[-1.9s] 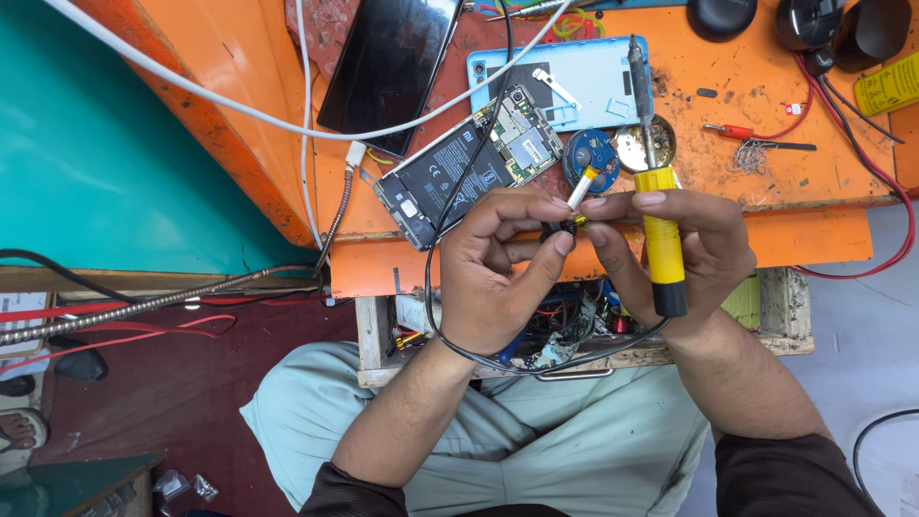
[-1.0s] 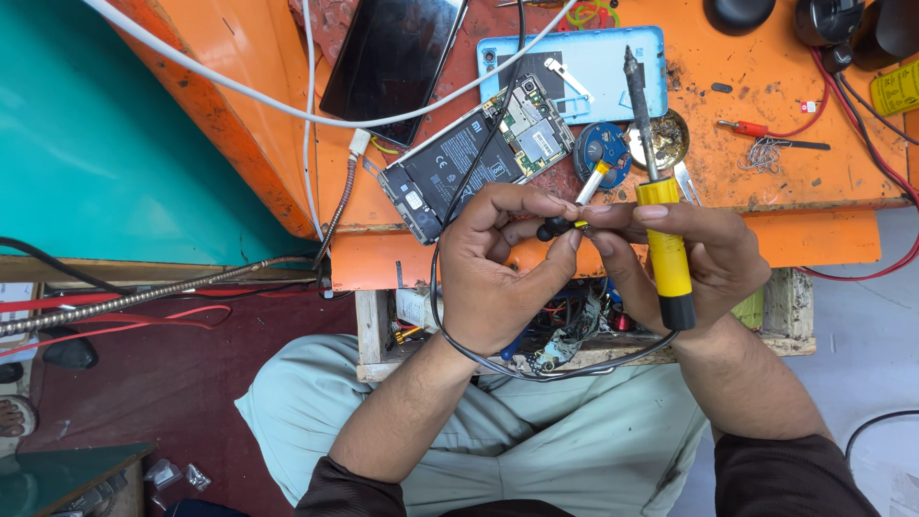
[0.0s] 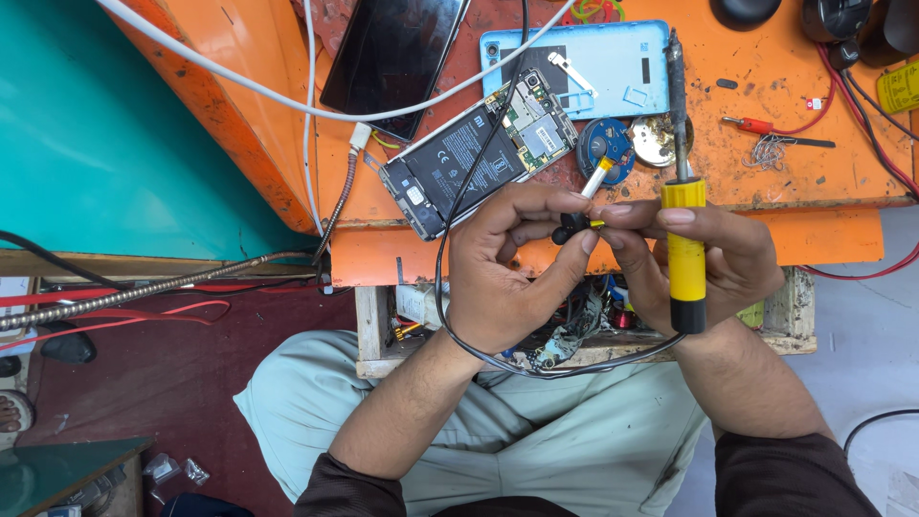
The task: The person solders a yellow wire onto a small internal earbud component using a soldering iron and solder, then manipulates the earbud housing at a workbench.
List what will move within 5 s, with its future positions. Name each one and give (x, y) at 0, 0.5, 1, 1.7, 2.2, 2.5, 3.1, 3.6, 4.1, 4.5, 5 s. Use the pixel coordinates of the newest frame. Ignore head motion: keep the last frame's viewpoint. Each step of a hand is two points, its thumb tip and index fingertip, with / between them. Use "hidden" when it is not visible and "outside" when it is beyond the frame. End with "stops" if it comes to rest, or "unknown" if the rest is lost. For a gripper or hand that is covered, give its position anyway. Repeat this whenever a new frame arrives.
yellow-handled soldering iron: (684, 207) (670, 206) (667, 208) (680, 208) (648, 306) (635, 317) (631, 318) (632, 318) (632, 313) (630, 312) (645, 311)
black earbud with wired component: (572, 227) (562, 229) (555, 231) (553, 227) (535, 217) stops
left hand: (585, 241)/(574, 204) (578, 241)/(569, 217) (573, 236)/(572, 216) (572, 234)/(567, 220) (557, 221)/(547, 199) (554, 219)/(545, 197) (553, 220)/(546, 198) (555, 224)/(547, 202) (556, 221)/(550, 199) stops
right hand: (623, 229)/(676, 209) (618, 235)/(663, 201) (605, 232)/(666, 210) (615, 252)/(674, 220) (636, 318)/(627, 306) (631, 337)/(608, 321) (626, 340)/(602, 325) (624, 337)/(602, 325) (630, 335)/(602, 325) (625, 332)/(596, 324) (632, 329)/(611, 315)

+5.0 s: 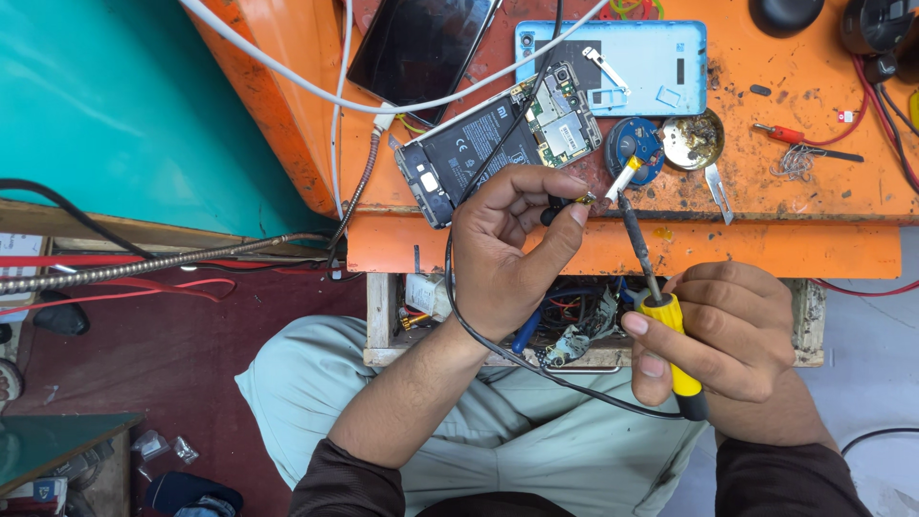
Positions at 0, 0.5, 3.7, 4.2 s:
yellow-handled soldering iron: (661, 312) (812, 258) hidden hidden
black earbud with wired component: (556, 210) (598, 245) (572, 210) hidden
left hand: (580, 213)/(572, 199) (617, 257)/(628, 238) (565, 209)/(551, 178) (596, 279)/(600, 265)
right hand: (646, 329)/(627, 313) (789, 312)/(816, 261) (887, 280)/(911, 282) (671, 271)/(705, 283)

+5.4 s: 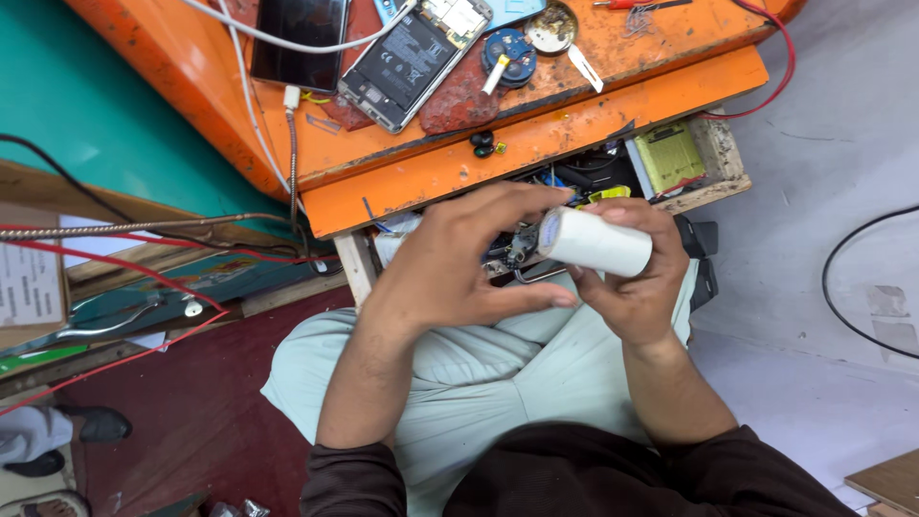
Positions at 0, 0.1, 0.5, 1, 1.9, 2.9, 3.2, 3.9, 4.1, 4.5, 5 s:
white tape roll: (596, 241) (582, 251) (595, 257) (590, 278) (599, 225) (591, 223) (618, 158) (568, 164) stops
larger torn piece of white tape: hidden hidden hidden hidden hidden (557, 203) (478, 144) (539, 209) (540, 239) (449, 179) (572, 210)
narrow strip of white tape: hidden hidden hidden hidden hidden hidden hidden hidden hidden (660, 186) (625, 166)
left hand: (566, 301)/(561, 199) (571, 297)/(572, 207) (558, 276)/(569, 233) (567, 257)/(546, 241) (568, 226)/(560, 217) (542, 201)/(548, 197) (449, 161)/(476, 153) (530, 212)/(516, 166) (537, 252)/(538, 227) (456, 187)/(464, 180) (564, 213)/(567, 204)
right hand: (571, 265)/(612, 217) (560, 273)/(600, 229) (575, 273)/(609, 234) (572, 293)/(606, 250) (568, 254)/(607, 235) (604, 227)/(622, 202) (607, 185)/(627, 155) (551, 218)/(560, 211) (554, 245)/(566, 239) (671, 193)/(657, 183) (589, 213)/(631, 161)

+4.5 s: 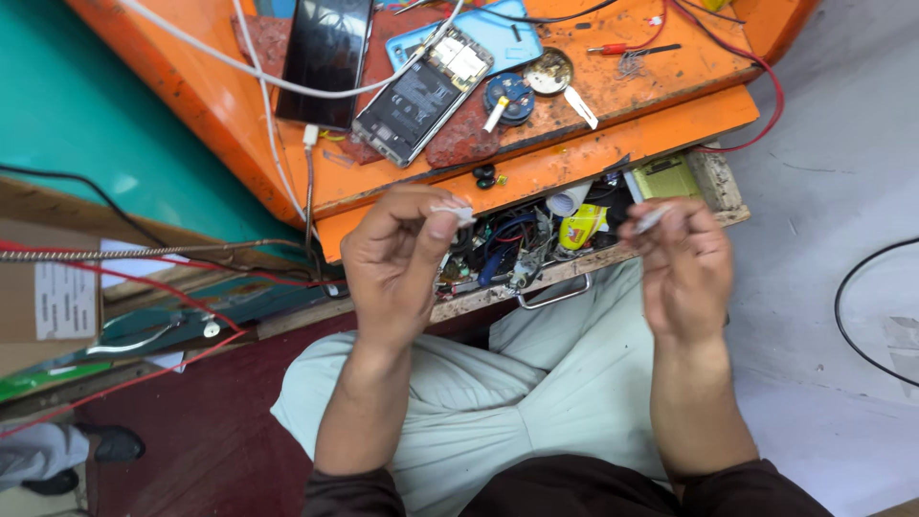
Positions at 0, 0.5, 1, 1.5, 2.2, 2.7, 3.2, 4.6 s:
black earbud with wired component: (485, 177) (485, 177) (485, 177) (484, 181) (481, 186) (494, 191) (497, 205) (511, 226)
larger torn piece of white tape: (454, 214) (571, 240) (606, 163) stops
narrow strip of white tape: (653, 218) (620, 201) (663, 145) (566, 179) (511, 188) (542, 194) (540, 199) (540, 234)
left hand: (460, 222)/(468, 215) (562, 244)/(565, 236) (489, 197)/(485, 164) (492, 205)/(486, 172) (492, 205)/(484, 194) (499, 208)/(491, 199) (508, 222)/(498, 209) (516, 246)/(509, 236)
right hand: (664, 224)/(651, 215) (588, 244)/(626, 196) (607, 158)/(663, 144) (560, 196)/(579, 178) (517, 193)/(517, 187) (550, 203)/(549, 191) (546, 208)/(551, 193) (546, 231)/(559, 226)

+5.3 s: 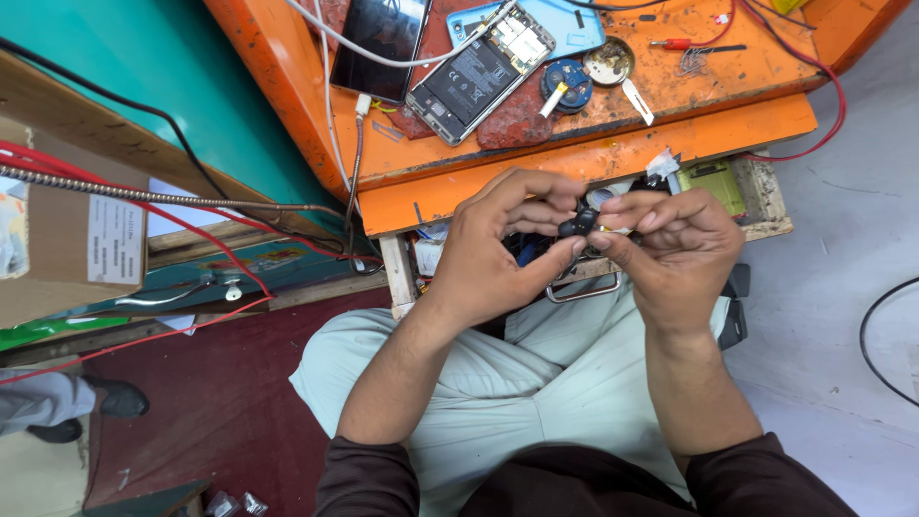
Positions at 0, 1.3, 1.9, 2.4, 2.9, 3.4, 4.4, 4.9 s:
narrow strip of white tape: (605, 228) hidden (592, 235) (598, 232) (606, 243) (594, 252) hidden hidden
left hand: (576, 243)/(571, 200) (577, 252)/(577, 222) (576, 241)/(582, 212) (566, 235)/(583, 206) (568, 254)/(576, 220) (571, 256)/(570, 216) (571, 230)/(554, 184) (578, 236)/(560, 191)
right hand: (605, 232)/(646, 222) (601, 244)/(609, 227) (592, 242)/(605, 223) (604, 243)/(618, 227) (608, 249)/(628, 240) (596, 260)/(627, 242) (608, 239)/(609, 216) (601, 231)/(614, 209)

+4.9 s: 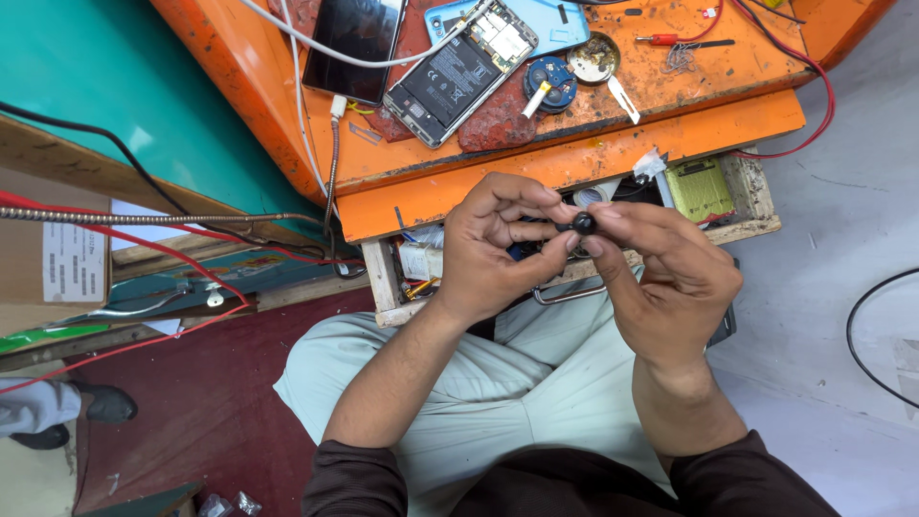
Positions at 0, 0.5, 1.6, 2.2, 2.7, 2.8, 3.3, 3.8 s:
black earbud with wired component: (582, 224) (587, 233) (593, 257) (593, 271) (600, 280) (601, 282) (583, 233) (604, 227)
left hand: (568, 240)/(548, 194) (572, 246)/(552, 193) (572, 263)/(562, 228) (568, 278)/(559, 254) (579, 288)/(569, 270) (577, 285)/(569, 271) (572, 250)/(558, 223) (573, 239)/(559, 206)
right hand: (592, 237)/(604, 215) (600, 251)/(613, 223) (600, 273)/(645, 260) (604, 281)/(646, 265) (605, 281)/(640, 273) (603, 281)/(633, 272) (577, 244)/(603, 235) (610, 238)/(633, 210)

